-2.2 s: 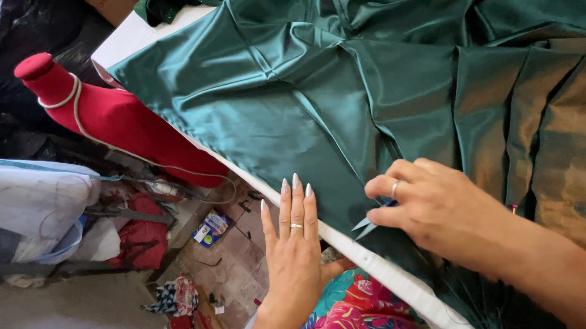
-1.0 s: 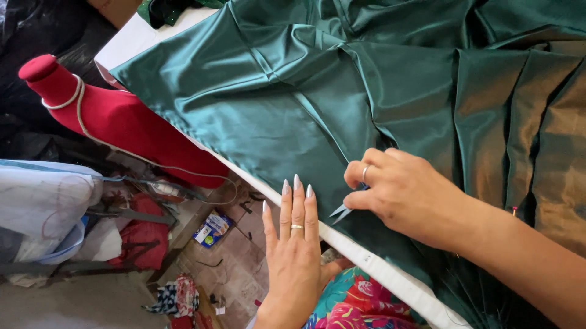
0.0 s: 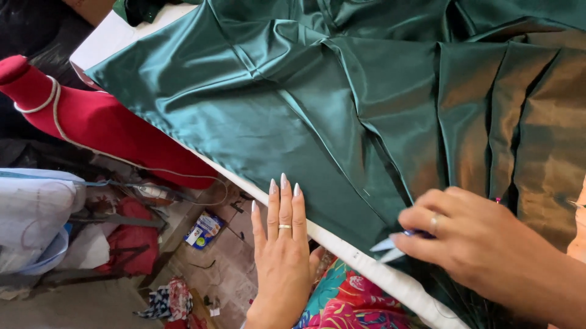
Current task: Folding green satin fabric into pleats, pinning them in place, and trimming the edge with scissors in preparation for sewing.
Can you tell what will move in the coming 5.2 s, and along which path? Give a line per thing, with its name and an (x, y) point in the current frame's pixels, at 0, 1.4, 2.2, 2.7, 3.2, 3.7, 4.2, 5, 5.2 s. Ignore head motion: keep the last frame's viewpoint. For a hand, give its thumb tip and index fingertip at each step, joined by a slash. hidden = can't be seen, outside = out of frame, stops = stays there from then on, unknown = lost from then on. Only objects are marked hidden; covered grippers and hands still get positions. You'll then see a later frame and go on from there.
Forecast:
small thread snips: (397, 244) (405, 242) (367, 230) (373, 229) (350, 221) (314, 200) (311, 185) (337, 207) (335, 208)
left hand: (321, 249)/(297, 191) (410, 318)/(416, 299) (399, 305)/(413, 294) (400, 307)/(413, 295) (388, 298)/(409, 296) (386, 302)/(411, 295) (378, 305)/(410, 295) (333, 267)/(288, 212) (327, 263)/(285, 215)
right hand: (416, 244)/(403, 244) (418, 237)/(416, 241) (376, 223)/(385, 226) (377, 228)/(387, 228) (355, 219)/(363, 219) (321, 198)/(326, 199) (322, 179)/(319, 181) (332, 228)/(358, 208) (328, 225)/(356, 212)

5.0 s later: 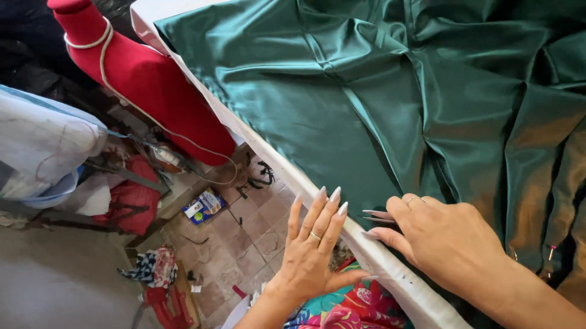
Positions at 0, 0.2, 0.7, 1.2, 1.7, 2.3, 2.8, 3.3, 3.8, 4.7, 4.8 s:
small thread snips: (385, 217) (382, 218) (421, 197) (397, 227) (414, 196) (387, 215) (386, 217) (392, 205) (387, 216) stops
left hand: (375, 275)/(345, 209) (371, 269)/(342, 212) (341, 235)/(352, 228) (342, 246)/(363, 244) (365, 222)/(354, 240) (360, 231)/(359, 243) (360, 233)/(364, 244) stops
right hand: (375, 236)/(405, 223) (373, 232)/(403, 227) (401, 208)/(449, 223) (395, 252)/(408, 237) (399, 211)/(408, 221) (381, 227)/(405, 225) (378, 228)/(406, 227) (387, 217)/(408, 213) (381, 227)/(408, 221) stops

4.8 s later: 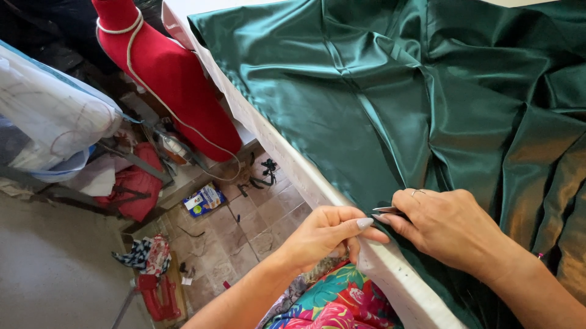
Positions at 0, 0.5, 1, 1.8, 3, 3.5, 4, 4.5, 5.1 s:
small thread snips: (390, 211) (395, 205) (390, 210) (392, 206) (391, 207) (390, 209) (412, 183) (394, 212) (388, 209)
right hand: (384, 220)/(409, 218) (390, 213)/(415, 213) (386, 220)/(409, 215) (388, 213)/(413, 214) (386, 214)/(414, 214) (385, 220)/(410, 215) (401, 189)/(427, 209) (386, 220)/(407, 238) (376, 216)/(400, 233)

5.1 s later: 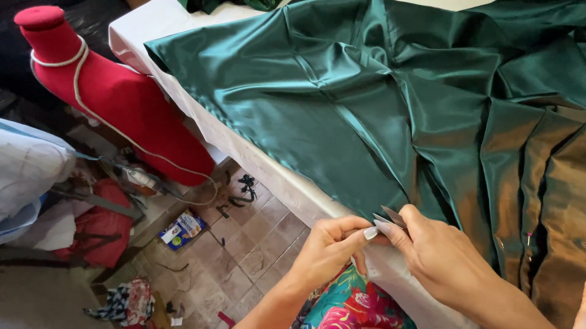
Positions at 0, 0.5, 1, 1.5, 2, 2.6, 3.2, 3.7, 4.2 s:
small thread snips: (394, 219) (392, 218) (424, 194) (452, 271) (419, 243) (410, 244) (410, 243) (413, 235) (415, 240)
left hand: (374, 233)/(382, 236) (376, 231)/(383, 234) (376, 227)/(386, 235) (396, 237)/(386, 254) (394, 243)/(387, 253) (390, 245)/(389, 252) stops
right hand: (383, 228)/(409, 241) (382, 225)/(411, 237) (414, 199)/(436, 231) (447, 275)/(436, 284) (412, 253)/(436, 260) (408, 253)/(422, 257) (409, 252)/(428, 259) (414, 245)/(428, 252) (404, 251)/(421, 250)

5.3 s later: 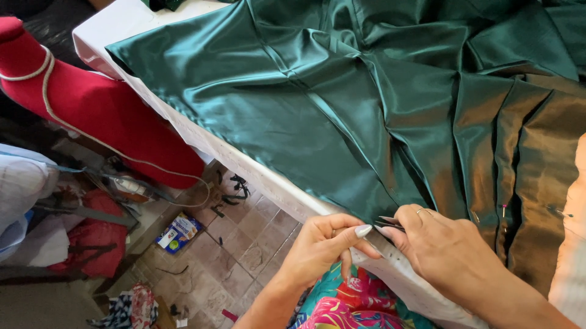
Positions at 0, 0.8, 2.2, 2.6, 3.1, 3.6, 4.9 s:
small thread snips: (391, 223) (393, 220) (433, 199) (508, 291) outside outside (422, 241)
left hand: (360, 231)/(370, 236) (363, 230)/(370, 237) (366, 228)/(367, 240) (401, 259)/(400, 262) (402, 222)/(374, 243) (414, 257)/(403, 274) (400, 252)/(397, 267)
right hand: (385, 236)/(406, 233) (390, 230)/(412, 230) (424, 214)/(440, 214) (493, 302)/(491, 275) outside/(503, 311) outside/(495, 326) (417, 256)/(432, 250)

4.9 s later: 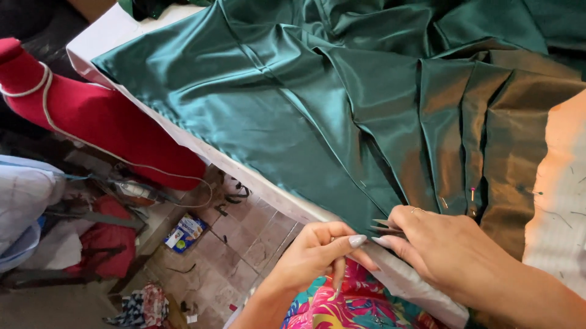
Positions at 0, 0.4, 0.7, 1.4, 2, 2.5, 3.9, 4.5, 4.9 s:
small thread snips: (390, 228) (384, 230) (382, 228) (382, 227) (387, 220) (382, 229) (388, 216) (392, 218) (386, 227)
right hand: (384, 242)/(401, 236) (378, 239)/(399, 244) (381, 238)/(401, 242) (378, 237)/(403, 235) (384, 228)/(408, 227) (380, 235)/(404, 232) (383, 222)/(407, 219) (388, 231)/(409, 224) (381, 237)/(408, 236)

